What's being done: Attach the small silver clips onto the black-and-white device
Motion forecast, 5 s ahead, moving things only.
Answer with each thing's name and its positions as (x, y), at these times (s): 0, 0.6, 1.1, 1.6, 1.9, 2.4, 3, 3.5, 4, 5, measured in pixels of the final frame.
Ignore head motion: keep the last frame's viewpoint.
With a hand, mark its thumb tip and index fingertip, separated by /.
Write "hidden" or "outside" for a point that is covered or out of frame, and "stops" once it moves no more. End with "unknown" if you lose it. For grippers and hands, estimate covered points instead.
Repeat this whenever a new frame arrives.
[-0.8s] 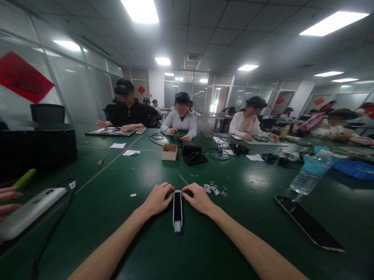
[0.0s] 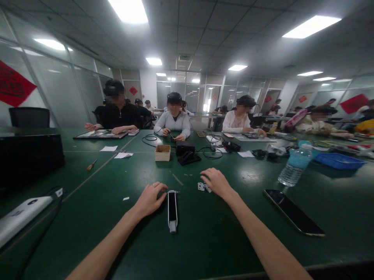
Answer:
small silver clip: hidden (218, 185) (204, 182) (176, 194) (175, 192) (166, 193) hidden hidden hidden hidden
left hand: (166, 193)/(168, 191) (165, 195)/(167, 193) (165, 193)/(168, 191) (176, 195)/(176, 196) (173, 192)/(174, 193) (162, 191)/(165, 193) (162, 192)/(165, 194) (163, 192)/(166, 193) (164, 192)/(167, 192) (168, 195)/(170, 194)
right hand: (202, 178)/(200, 176) (221, 185)/(219, 186) (206, 180)/(204, 182) (176, 192)/(174, 196) (176, 192)/(173, 194) (181, 192)/(179, 193) (179, 192)/(178, 194) (180, 192)/(177, 194) (179, 193)/(177, 195) (178, 195)/(177, 194)

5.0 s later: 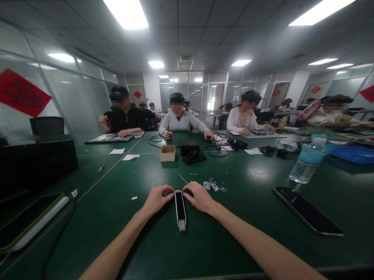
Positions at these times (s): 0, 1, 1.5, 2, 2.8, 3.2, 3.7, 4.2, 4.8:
small silver clip: hidden hidden hidden hidden hidden (212, 179) (196, 178) (185, 189) (184, 192)
right hand: (184, 194)/(183, 193) (184, 194)/(182, 192) (183, 194)/(182, 193) (183, 193)/(182, 192) (216, 174)/(213, 174) (214, 178)/(212, 179) (198, 180)/(196, 180) (188, 191)/(184, 190) (184, 193)/(182, 193)

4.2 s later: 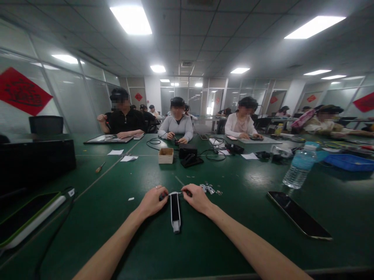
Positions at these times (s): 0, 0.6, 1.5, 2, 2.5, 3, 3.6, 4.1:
right hand: (184, 193)/(181, 193) (181, 195)/(179, 195) (179, 196)/(178, 195) (180, 196)/(178, 194) (181, 195)/(178, 194) (186, 192)/(184, 188) (211, 184)/(210, 186) (206, 185)/(206, 186)

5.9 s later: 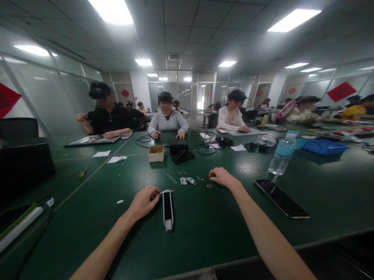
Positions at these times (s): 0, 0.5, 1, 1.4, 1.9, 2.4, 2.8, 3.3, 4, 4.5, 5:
small silver clip: hidden (209, 181) (177, 184) (169, 192) (168, 192) (165, 191) (159, 194) (161, 194) hidden hidden hidden
left hand: (159, 195)/(160, 195) (158, 194)/(161, 192) (162, 192)/(162, 187) (167, 194)/(169, 194) (166, 193)/(167, 192) (161, 193)/(162, 190) (157, 196)/(158, 195) (158, 196)/(160, 195) stops
right hand: (211, 179)/(209, 179) (212, 181)/(210, 182) (179, 184)/(178, 185) (168, 192)/(168, 193) (167, 192)/(167, 193) (170, 193)/(167, 190) (177, 194)/(174, 190) (175, 192)/(172, 192) stops

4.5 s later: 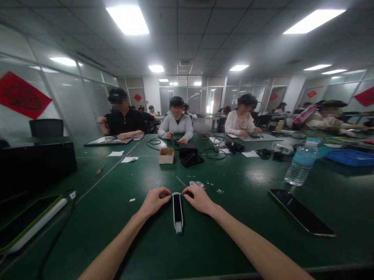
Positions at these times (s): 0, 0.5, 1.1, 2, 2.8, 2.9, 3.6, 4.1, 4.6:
small silver clip: hidden hidden (220, 191) (220, 191) (209, 186) (202, 186) (184, 191) (176, 194) (176, 194)
right hand: (185, 195)/(182, 195) (185, 195)/(182, 195) (220, 174)/(217, 174) (224, 193)/(223, 192) (212, 187)/(212, 188) (205, 188)/(204, 188) (186, 193)/(183, 191) (179, 196)/(175, 194) (178, 197)/(174, 196)

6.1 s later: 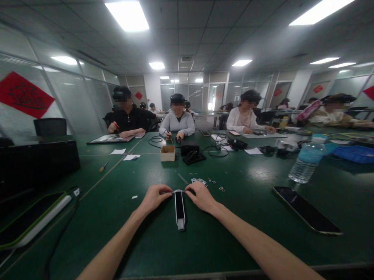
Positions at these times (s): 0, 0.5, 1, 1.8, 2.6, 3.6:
small silver clip: hidden hidden hidden (220, 187) (203, 176) (187, 189)
left hand: (171, 194)/(173, 193) (172, 195)/(173, 192) (168, 193)/(169, 186) (168, 187)/(166, 174) (167, 186)/(167, 175) (170, 193)/(172, 194)
right hand: (186, 192)/(185, 192) (186, 191)/(185, 192) (205, 175)/(203, 175) (222, 189)/(219, 188) (204, 178)/(202, 178) (189, 192)/(186, 190)

